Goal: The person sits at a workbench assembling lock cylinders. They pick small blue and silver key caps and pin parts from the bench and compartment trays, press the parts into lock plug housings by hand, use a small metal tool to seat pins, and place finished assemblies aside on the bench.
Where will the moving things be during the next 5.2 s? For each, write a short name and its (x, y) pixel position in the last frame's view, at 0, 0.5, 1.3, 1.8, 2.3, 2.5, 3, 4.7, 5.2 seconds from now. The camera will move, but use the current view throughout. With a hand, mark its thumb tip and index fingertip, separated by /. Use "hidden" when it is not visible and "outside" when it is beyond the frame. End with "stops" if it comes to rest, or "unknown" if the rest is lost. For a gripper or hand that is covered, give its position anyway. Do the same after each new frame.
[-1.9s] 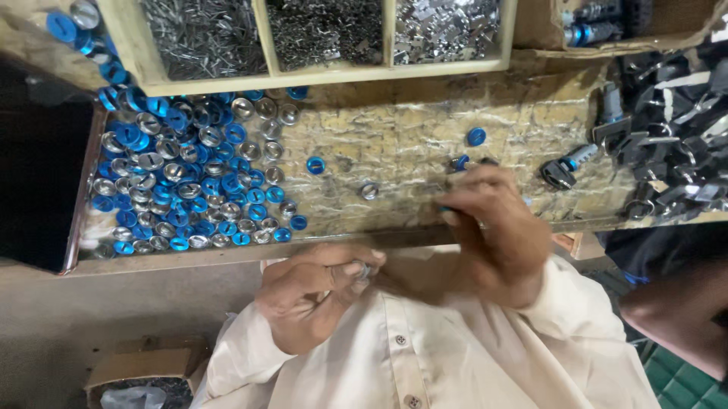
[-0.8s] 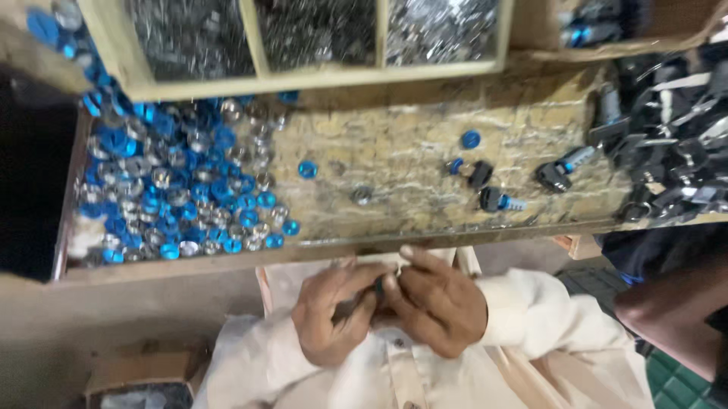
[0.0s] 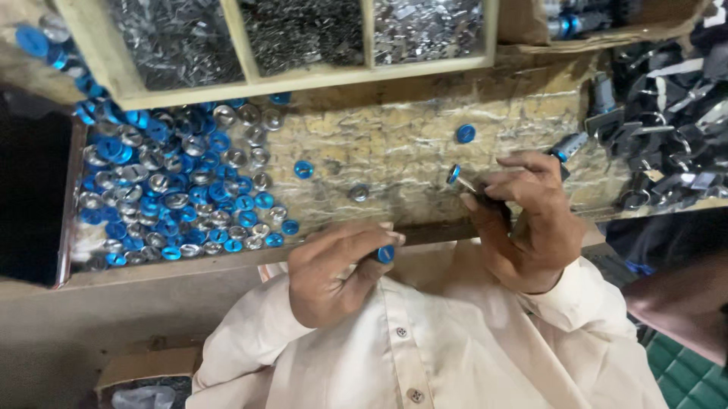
grey lock plug: (377, 258) (378, 246) (380, 251) (386, 237) hidden hidden hidden hidden hidden
bunch of black-headed keys with a lock plug: (491, 200) (480, 203) (421, 255) hidden hidden hidden hidden hidden hidden
blue slotted cap: (454, 174) (435, 194) (447, 89) stops
left hand: (377, 252)/(384, 231) (384, 244)/(386, 224) (386, 253)/(385, 231) (380, 245)/(373, 193) (381, 247)/(362, 210) (382, 245)/(373, 207) (385, 238)/(374, 207) (363, 227)/(345, 206) (348, 282)/(350, 250)
right hand: (474, 202)/(498, 194) (472, 215)/(483, 190) (450, 260)/(435, 243) (395, 248)/(365, 180) outside (661, 84)/(687, 45) (629, 91)/(657, 56) outside (448, 187)/(462, 154)

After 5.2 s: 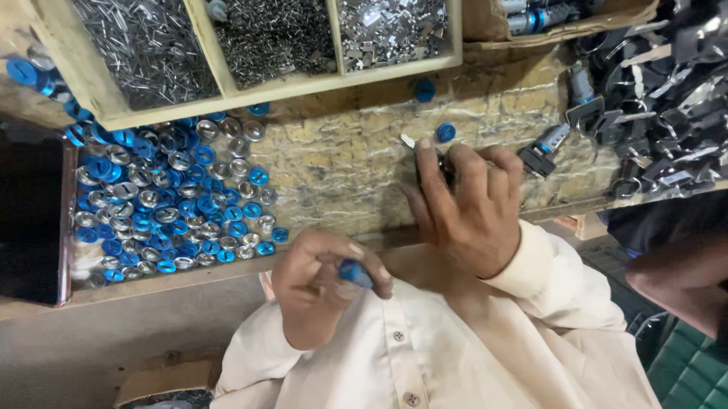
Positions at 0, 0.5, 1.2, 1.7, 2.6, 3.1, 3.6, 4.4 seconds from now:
pair of black-headed keys: (438, 168) (417, 241) (395, 254) (398, 238) (397, 238) (395, 239) (460, 171) (477, 181)
grey lock plug: (346, 284) (363, 260) (357, 250) (367, 227) (367, 225) (374, 222) (364, 240) (362, 235)
blue slotted cap with silver underside: (353, 272) (361, 255) (358, 245) (372, 219) (373, 218) (381, 214) (442, 162) (448, 160)
left hand: (342, 286)/(343, 255) (370, 263)/(367, 238) (356, 241)/(343, 245) (361, 231)/(357, 214) (369, 236)/(363, 219) (367, 235)/(362, 222) (362, 250)/(357, 229) (405, 324)/(393, 315)
right hand: (437, 187)/(447, 154) (450, 255)/(429, 236) (374, 252)/(376, 247) (400, 251)/(406, 229) (395, 252)/(400, 233) (390, 256)/(398, 234) (468, 178)/(467, 158) (405, 290)/(422, 294)

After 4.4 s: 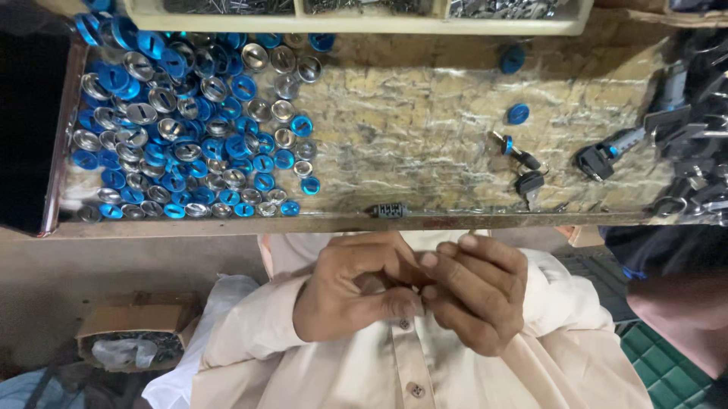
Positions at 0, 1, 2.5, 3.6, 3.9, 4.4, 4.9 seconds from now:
grey lock plug: (389, 210) (430, 275) (419, 262) (416, 225) (399, 222) (424, 212) (374, 269)
blue slotted cap: hidden hidden hidden hidden (451, 234) (435, 213) (394, 260)
left hand: (422, 310)/(408, 299) (389, 279)/(396, 278) (417, 263)/(410, 256) (414, 240)/(413, 235) (391, 220)/(395, 217) (412, 218)/(403, 208) (395, 254)/(371, 198)
right hand: (426, 275)/(445, 283) (429, 285)/(424, 260) (454, 256)/(450, 249) outside (496, 213)/(463, 178) (449, 229)/(453, 199) (422, 252)/(414, 249)

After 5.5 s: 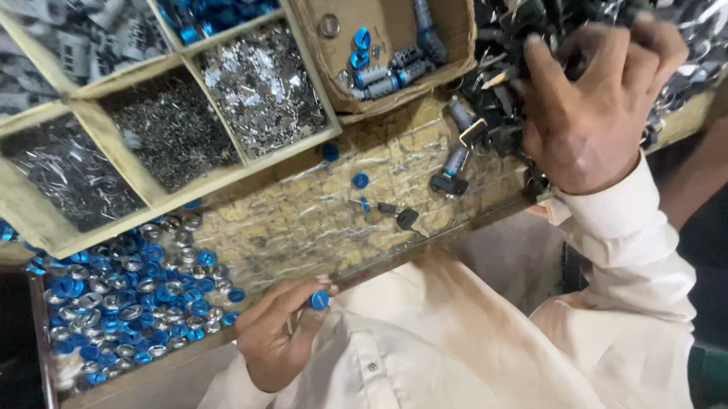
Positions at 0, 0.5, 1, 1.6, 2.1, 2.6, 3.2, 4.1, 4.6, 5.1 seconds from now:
pair of black-headed keys: (399, 215) (399, 215) (399, 215) (399, 215) (399, 215) (399, 215) (373, 230) (366, 296) (352, 295) (351, 285)
grey lock plug: (311, 304) (337, 289) (346, 294) (503, 75) hidden hidden (494, 81) hidden hidden hidden
blue slotted cap with silver underside: (365, 204) (365, 204) (365, 204) (365, 204) (365, 204) (365, 204) (358, 226) (299, 230) stops
blue slotted cap: (320, 300) (342, 285) (412, 201) (522, 70) hidden hidden (512, 75) hidden hidden hidden
pair of black-headed keys: hidden (388, 275) (393, 275) (536, 65) hidden hidden hidden hidden hidden hidden
grey lock plug: hidden hidden hidden hidden hidden hidden (306, 321) (321, 301) (328, 299) (325, 289)
blue slotted cap with silver underside: hidden hidden hidden hidden hidden hidden (305, 329) (297, 301) (316, 299) (310, 285)
left hand: (329, 309)/(325, 288) (334, 292)/(326, 275) (330, 311)/(326, 279) (348, 310)/(307, 267) (356, 292)/(327, 266) (355, 296)/(323, 263) (294, 329)/(332, 317) (300, 307)/(333, 284) (310, 291)/(344, 297) (328, 290)/(323, 267)
right hand: (553, 117)/(543, 85) (392, 291)/(389, 274) (409, 287)/(397, 282) (515, 154)/(519, 116) unknown

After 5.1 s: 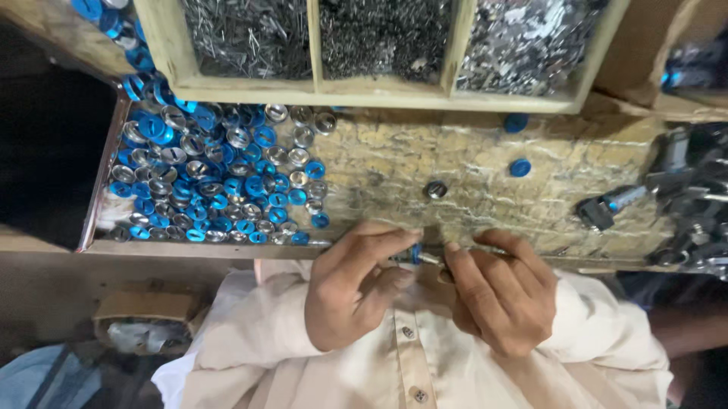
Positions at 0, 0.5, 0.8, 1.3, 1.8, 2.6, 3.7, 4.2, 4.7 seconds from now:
pair of black-headed keys: (449, 270) (412, 264) (407, 263) (502, 211) (504, 218) stops
grey lock plug: (404, 254) (373, 241) (377, 242) (382, 243) (394, 242) hidden (435, 295) (429, 293) (422, 290)
blue slotted cap with silver underside: (415, 253) (383, 234) (391, 229) (471, 192) (469, 202) stops
left hand: (406, 257)/(414, 231) (375, 252)/(360, 237) (383, 245)/(361, 232) (377, 246)/(380, 221) (372, 247)/(362, 230) (418, 289)/(415, 282) (385, 305)/(393, 303) (412, 309)/(412, 306) (397, 293)/(395, 285)
right hand: (454, 265)/(452, 244) (406, 284)/(414, 247) (404, 276)/(414, 245) (496, 228)/(513, 195) (435, 250)/(424, 221) (437, 294)/(442, 277) (431, 299)/(424, 282) (436, 261)/(443, 239) (434, 286)/(429, 262)

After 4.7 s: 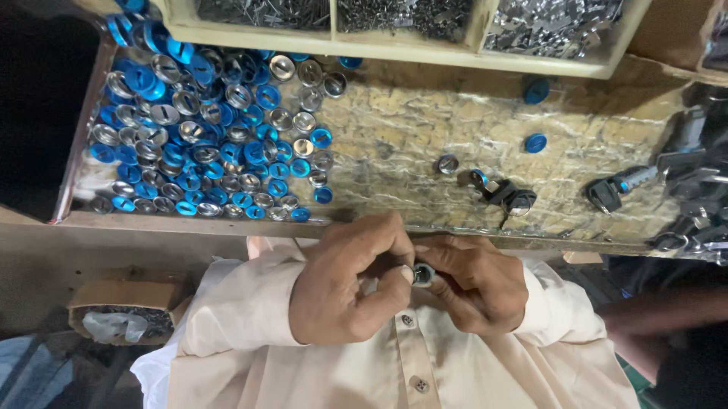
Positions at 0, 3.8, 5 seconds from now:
grey lock plug: (422, 274) (415, 226) (393, 266)
left hand: (398, 276)/(396, 268) (407, 230)/(406, 227) (406, 268)/(400, 213)

